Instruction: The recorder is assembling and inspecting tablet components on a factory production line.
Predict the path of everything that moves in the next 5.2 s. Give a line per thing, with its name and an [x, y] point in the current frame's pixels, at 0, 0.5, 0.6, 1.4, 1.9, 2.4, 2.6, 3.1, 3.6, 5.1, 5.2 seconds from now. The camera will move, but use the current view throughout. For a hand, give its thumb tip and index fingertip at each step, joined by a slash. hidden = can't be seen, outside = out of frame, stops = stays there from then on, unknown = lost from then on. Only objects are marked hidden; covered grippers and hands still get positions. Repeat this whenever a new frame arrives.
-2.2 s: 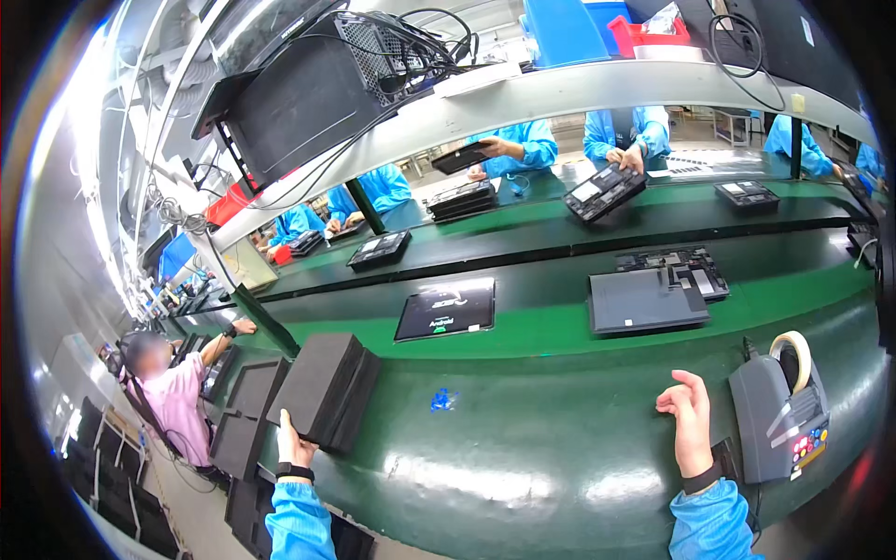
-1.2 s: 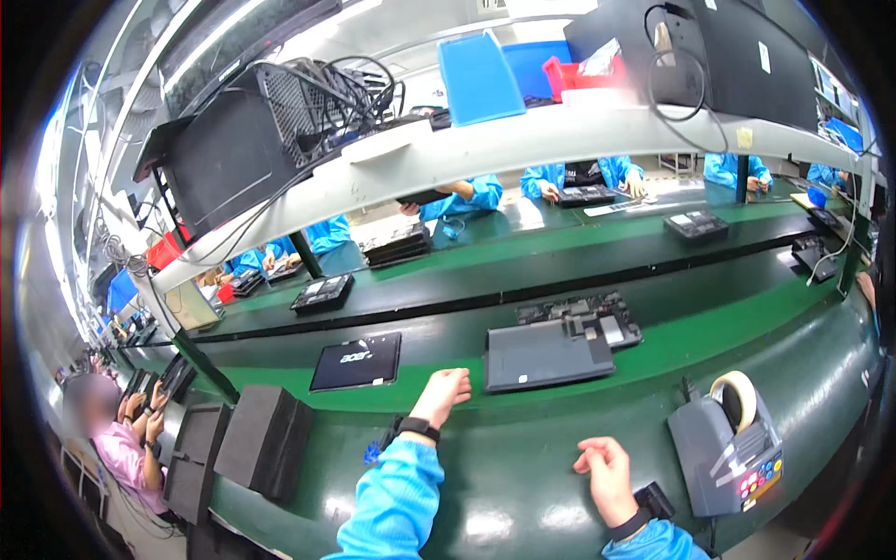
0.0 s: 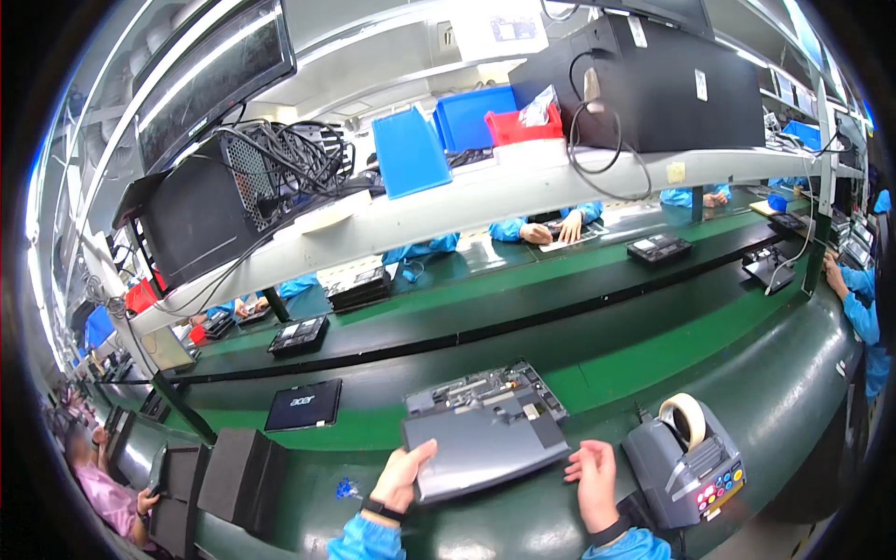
Acer tablet (screen and chassis): [484, 437] [451, 517] [442, 520] [426, 526] [423, 527] [421, 534] [415, 529] [438, 517] [377, 515] [435, 503] [433, 502]
left hand: [434, 445]/[437, 442] [419, 542]/[416, 533] [400, 546]/[391, 536] [404, 511]/[395, 526] [417, 508]/[412, 504] [424, 504]/[418, 505] [413, 504]/[411, 502] [346, 487]/[338, 489] [353, 458]/[395, 464] [413, 514]/[417, 527] [414, 514]/[417, 527]
right hand: [586, 449]/[583, 445] [524, 497]/[530, 503] [519, 501]/[520, 509] [500, 515]/[501, 521] [509, 511]/[508, 509] [512, 511]/[510, 506] [511, 512]/[512, 506] [515, 503]/[511, 504] [426, 535]/[420, 554] [517, 441]/[538, 441] [517, 439]/[539, 437]

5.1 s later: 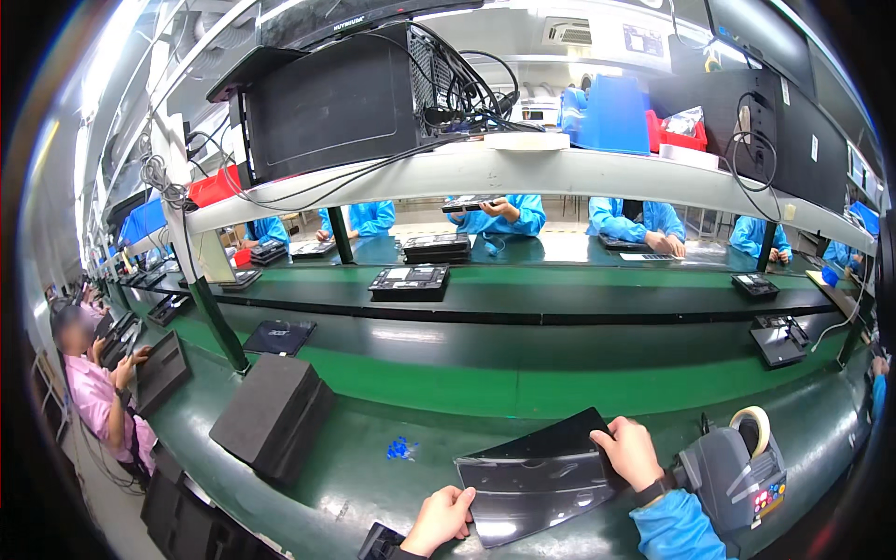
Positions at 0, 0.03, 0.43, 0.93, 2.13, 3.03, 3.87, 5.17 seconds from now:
Acer tablet (screen and chassis): [540, 479] [540, 478] [542, 479] [561, 477] [571, 458] [554, 460] [534, 468] [580, 493]
small piece of tape: hidden hidden hidden hidden hidden [792, 471] [513, 433] [502, 528]
left hand: [473, 491]/[469, 507] [473, 492]/[469, 507] [479, 487]/[466, 502] [484, 478]/[482, 486] [494, 444]/[476, 426] [476, 448]/[462, 431] [486, 447]/[472, 428] [484, 447]/[519, 453]
right hand: [598, 431]/[616, 435] [601, 430]/[619, 431] [609, 442]/[620, 446] [625, 441]/[619, 442] [671, 507]/[674, 498] [801, 458]/[804, 458] [533, 440]/[531, 426] [615, 493]/[604, 496]

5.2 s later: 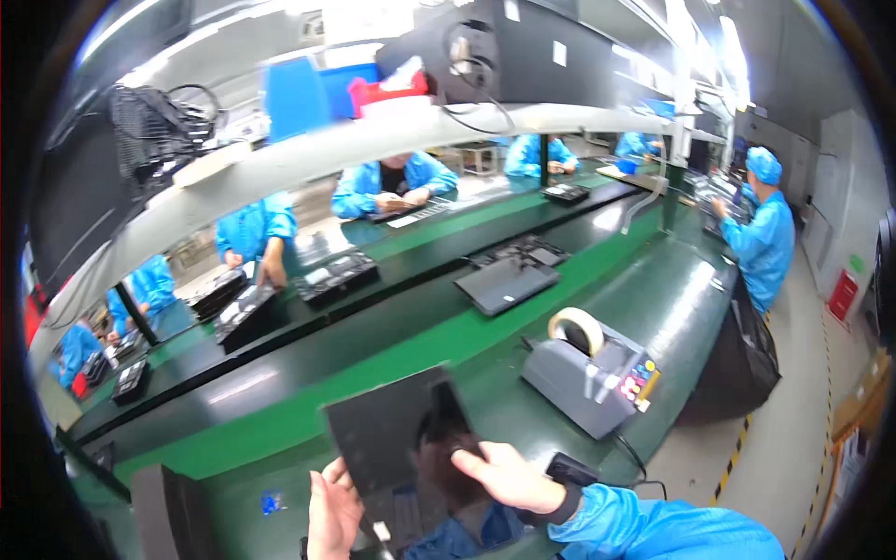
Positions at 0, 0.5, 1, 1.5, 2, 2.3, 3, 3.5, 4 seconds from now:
Acer tablet (screen and chassis): [417, 469] [396, 486] [416, 486] [420, 487] [424, 487] [422, 489] [281, 404] [235, 421] [235, 421]
black foam pad: [420, 497] [420, 497] [420, 497] [420, 497] [420, 497] [420, 497] [420, 497] [404, 461] [355, 523]
small piece of tape: [381, 531] [375, 542] [392, 543] [395, 545] [399, 547] [398, 549] [297, 427] [248, 444] [248, 444]
small piece of tape: hidden [635, 405] [481, 425] [437, 412] [435, 414] [434, 416] hidden hidden hidden
left hand: [313, 467]/[350, 457] [342, 467]/[354, 460] [360, 471]/[365, 462] unknown
right hand: [457, 451]/[456, 456] [657, 399]/[644, 413] [484, 425]/[489, 426] [433, 408]/[446, 418] [451, 396]/[448, 407] [437, 413]/[437, 417] [466, 392]/[451, 424] [451, 429]/[461, 414] [435, 464]/[423, 451]

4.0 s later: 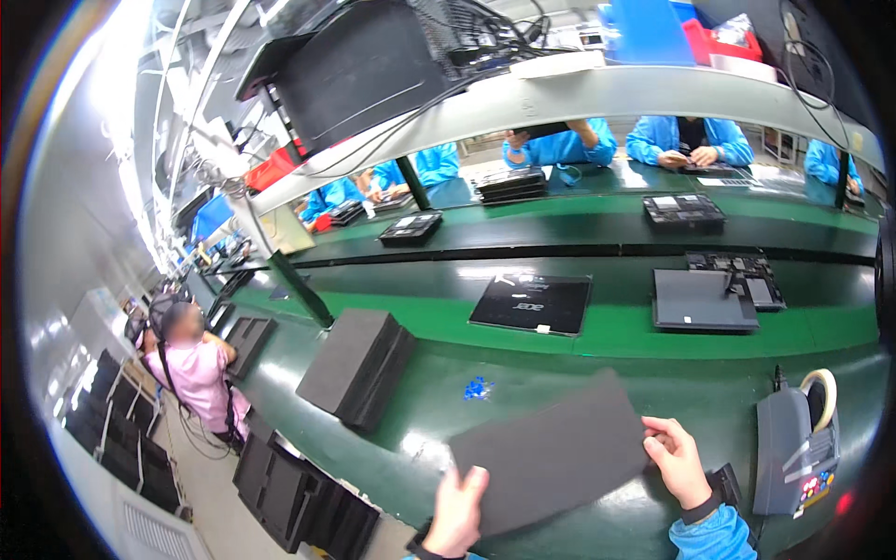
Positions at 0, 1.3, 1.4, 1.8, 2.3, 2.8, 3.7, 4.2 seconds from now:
Acer tablet (screen and chassis): [711, 295] [711, 295] [711, 295] [711, 295] [711, 295] [615, 284] [618, 446] [611, 455]
black foam pad: [549, 452] [340, 355] stops
left hand: [481, 470]/[478, 457] [308, 352]/[301, 337] [356, 323]/[355, 310] [564, 370]/[570, 362] [576, 376]/[579, 367] [575, 371]/[572, 357] [520, 457]/[530, 455] [507, 444]/[499, 428]
right hand: [648, 442]/[647, 424] [658, 431]/[650, 430] [659, 432]/[651, 431] [699, 410]/[693, 406] [731, 290]/[744, 300] [716, 280]/[712, 289] [716, 418]/[714, 430] [653, 445]/[643, 443]

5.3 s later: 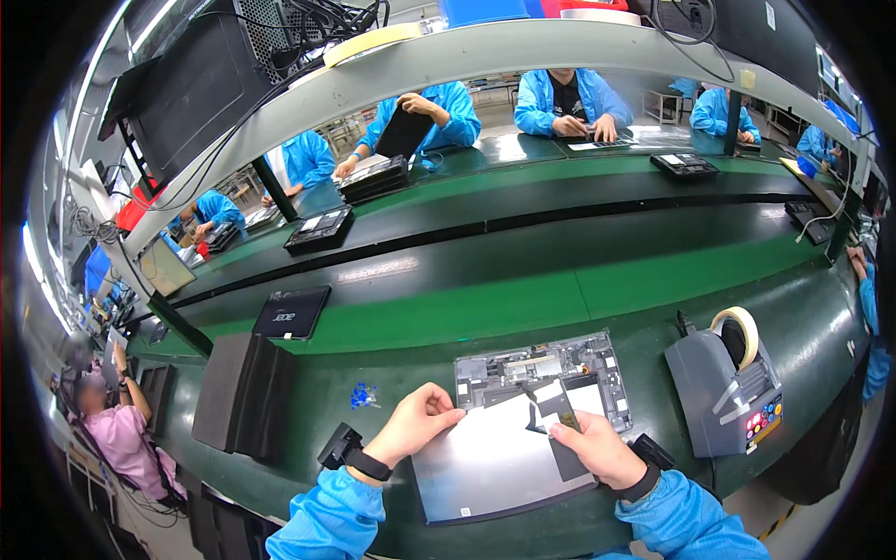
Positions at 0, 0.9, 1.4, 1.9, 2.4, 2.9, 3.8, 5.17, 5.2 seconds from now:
Acer tablet (screen and chassis): [518, 437] [513, 435] [476, 424] [552, 382] [548, 389] [546, 393] [544, 394] [551, 413] [551, 415]
left hand: [460, 414]/[449, 415] [367, 385]/[361, 391] [351, 385]/[378, 374] [542, 331]/[520, 334] [423, 359]/[424, 368] [473, 402]/[460, 410] [475, 404]/[453, 419] [457, 418]/[440, 397] [455, 417]/[441, 396]
right hand: [554, 429]/[544, 427] [554, 428]/[546, 432] [522, 422]/[503, 437] [635, 382]/[611, 373] [623, 368]/[614, 371] [619, 375]/[612, 379] [617, 373]/[633, 362] [762, 449]/[754, 452] [760, 449]/[751, 452]

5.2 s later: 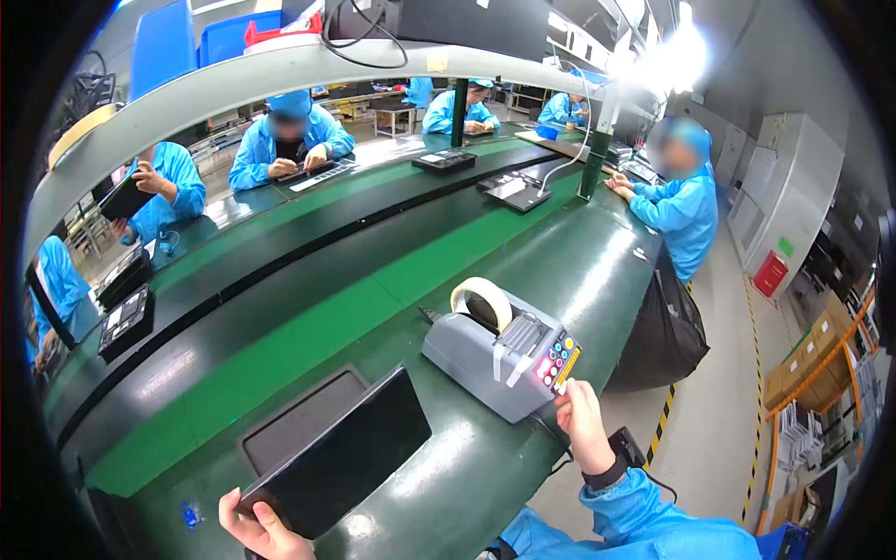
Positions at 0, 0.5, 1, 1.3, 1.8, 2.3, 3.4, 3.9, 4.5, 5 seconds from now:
Acer tablet (screen and chassis): [342, 456] [337, 460] [315, 485] [313, 490] [331, 479] [310, 425] [349, 490] [342, 490] [342, 486] [321, 479]
small piece of tape: [560, 389] [452, 433] [264, 471] [265, 459] [285, 451] [234, 446] outside outside outside [337, 559]
small piece of tape: hidden hidden hidden hidden hidden hidden [605, 362] [360, 417] [362, 419] [305, 396]
left hand: [252, 501]/[229, 486] [275, 493]/[248, 484] [276, 487]/[252, 476] [274, 486]/[250, 474] [268, 477]/[245, 465] [234, 475]/[220, 467] [282, 473]/[286, 460] [283, 475]/[282, 459] [281, 479]/[282, 460] [243, 477]/[247, 457]
right hand: [573, 380]/[566, 386] [397, 464]/[395, 454] [280, 469]/[272, 453] [305, 473]/[270, 463] [305, 463]/[303, 433] [377, 485]/[379, 467] [603, 359]/[599, 374] [359, 419]/[378, 416] [388, 391]/[386, 396] [351, 392]/[364, 434]

